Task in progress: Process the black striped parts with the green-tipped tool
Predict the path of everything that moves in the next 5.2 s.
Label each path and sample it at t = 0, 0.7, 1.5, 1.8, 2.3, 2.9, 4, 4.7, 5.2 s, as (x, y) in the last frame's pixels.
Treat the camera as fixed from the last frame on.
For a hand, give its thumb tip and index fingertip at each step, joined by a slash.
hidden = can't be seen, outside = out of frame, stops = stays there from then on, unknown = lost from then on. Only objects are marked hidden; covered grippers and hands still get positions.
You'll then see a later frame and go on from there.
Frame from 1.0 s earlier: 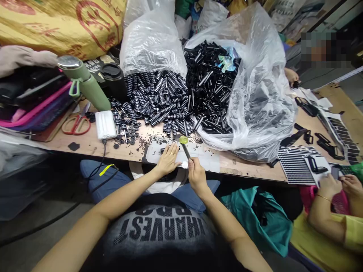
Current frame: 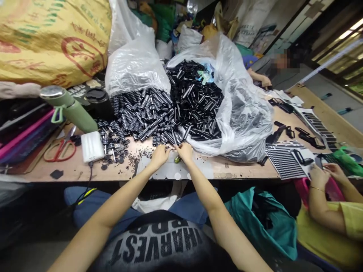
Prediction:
small green-tipped hammer: (185, 165) (185, 165) (185, 165) (185, 165) (185, 165) (185, 165) (164, 173) (190, 162) (191, 166)
black striped roller: hidden hidden (138, 148) (145, 144) (157, 160) (164, 161) hidden hidden hidden
black plastic holder: hidden (168, 160) (165, 168) (165, 167) (160, 162) (165, 162) hidden hidden hidden
left hand: (169, 148)/(168, 149) (169, 158)/(168, 164) (142, 147)/(141, 146) (149, 143)/(150, 140) (158, 146)/(162, 148) (168, 153)/(170, 153) (173, 171)/(173, 159) (163, 147)/(169, 146) (166, 149)/(166, 147)
right hand: (177, 146)/(180, 149) (161, 170)/(169, 147) (161, 178)/(168, 155) (163, 178)/(169, 155) (156, 178)/(162, 145) (161, 173)/(167, 150) (168, 174)/(168, 174) (191, 154)/(192, 153) (189, 135)/(189, 132)

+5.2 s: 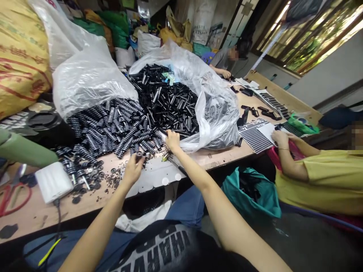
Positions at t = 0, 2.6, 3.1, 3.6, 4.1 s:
black striped roller: (139, 157) (144, 174) (143, 177) (141, 181) (150, 190)
left hand: (144, 155)/(144, 153) (147, 176)/(145, 170) (142, 179)/(144, 174) (145, 182)/(146, 177) (155, 191)/(157, 185)
right hand: (166, 135)/(166, 131) (167, 183)/(169, 179) unknown

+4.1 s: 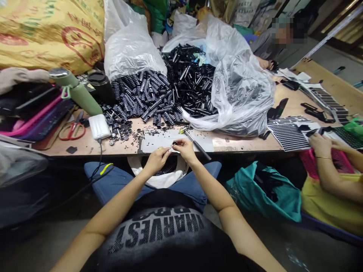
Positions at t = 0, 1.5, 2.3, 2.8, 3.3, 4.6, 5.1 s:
black striped roller: (167, 152) (156, 141) (163, 145) (149, 139) (156, 138) (151, 136) (145, 135)
left hand: (170, 153)/(173, 150) (160, 140)/(160, 134) (167, 143)/(168, 137) (153, 136)/(155, 134) (159, 138)/(160, 133) (155, 135)/(156, 131) (148, 132)/(149, 129)
right hand: (172, 146)/(174, 142) (165, 139)/(163, 136) (170, 141)/(167, 138) (160, 126)/(158, 123) (159, 133)/(158, 130) (157, 132)/(154, 130) (152, 124)/(150, 122)

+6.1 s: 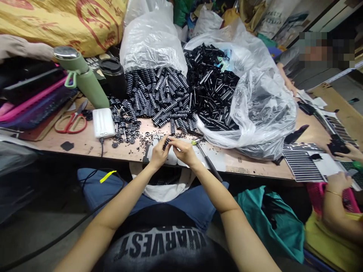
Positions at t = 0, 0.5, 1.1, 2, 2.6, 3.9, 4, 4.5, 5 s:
black striped roller: (166, 144) (163, 140) (172, 141) (174, 153) (182, 153) hidden hidden hidden hidden
black plastic holder: hidden hidden (178, 136) (177, 152) (185, 152) hidden hidden hidden hidden
black striped roller: hidden hidden hidden hidden hidden hidden hidden (173, 128) (171, 141)
black plastic holder: hidden hidden hidden hidden hidden hidden hidden (213, 125) (182, 138)
left hand: (170, 144)/(170, 136) (170, 141)/(170, 133) (181, 145)/(178, 145) (181, 136)/(181, 142) (180, 155)/(186, 150) (184, 155)/(182, 154) (179, 136)/(176, 133) (178, 128)/(177, 121) (180, 143)/(177, 144)
right hand: (173, 147)/(166, 145) (192, 137)/(189, 137) (172, 150)/(180, 127) (173, 163)/(179, 136) (201, 159)/(206, 155) (208, 162)/(209, 166) (211, 161)/(212, 164) (209, 124)/(207, 124) (179, 145)/(188, 128)

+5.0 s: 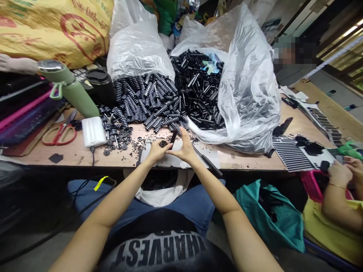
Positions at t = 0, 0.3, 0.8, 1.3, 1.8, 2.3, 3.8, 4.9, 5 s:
black striped roller: (163, 144) (164, 150) (165, 150) (168, 158) (170, 158) (175, 154) hidden hidden hidden
black plastic holder: (173, 139) (172, 146) (180, 148) (172, 156) (173, 157) (178, 153) hidden hidden hidden
left hand: (172, 144)/(169, 146) (171, 150)/(170, 149) (166, 143)/(170, 143) (173, 142)/(174, 147) (176, 142)/(177, 149) (172, 157)/(177, 153) (159, 179)/(163, 176) (167, 141)/(170, 137) (155, 130)/(155, 125)
right hand: (170, 146)/(179, 129) (176, 138)/(170, 147) (169, 158)/(185, 133) (165, 174)/(173, 140) (168, 169)/(174, 141) (200, 156)/(203, 154) (201, 142)/(202, 141) (181, 144)/(177, 141) (180, 147)/(174, 143)

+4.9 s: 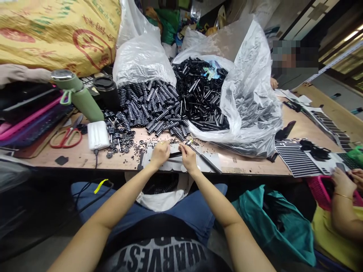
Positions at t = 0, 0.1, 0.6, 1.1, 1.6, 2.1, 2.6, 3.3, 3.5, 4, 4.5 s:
black striped roller: hidden (158, 128) (155, 136) (156, 140) (156, 140) (156, 140) (152, 129) (162, 158) (165, 159) (174, 157) (178, 155)
black plastic holder: (176, 154) (176, 155) (180, 158) (183, 161) (182, 153) (182, 158) (178, 162) (167, 157) (169, 158) (176, 158) (180, 155)
left hand: (168, 143)/(170, 139) (156, 132)/(156, 128) (149, 144)/(148, 142) (175, 163)/(182, 159) (183, 157)/(184, 160) (179, 160)/(181, 153) (157, 134)/(153, 127) (168, 142)/(170, 147) (171, 143)/(172, 148) (175, 159)/(179, 152) (172, 158)/(180, 155)
right hand: (181, 146)/(177, 143) (181, 149)/(175, 144) (185, 159)/(186, 151) (187, 156)/(184, 154) (193, 153)/(184, 158) (184, 155)/(180, 155) (170, 172)/(180, 148) (160, 173)/(167, 141) (162, 174)/(168, 143) (172, 163)/(179, 146) (202, 165)/(201, 169)

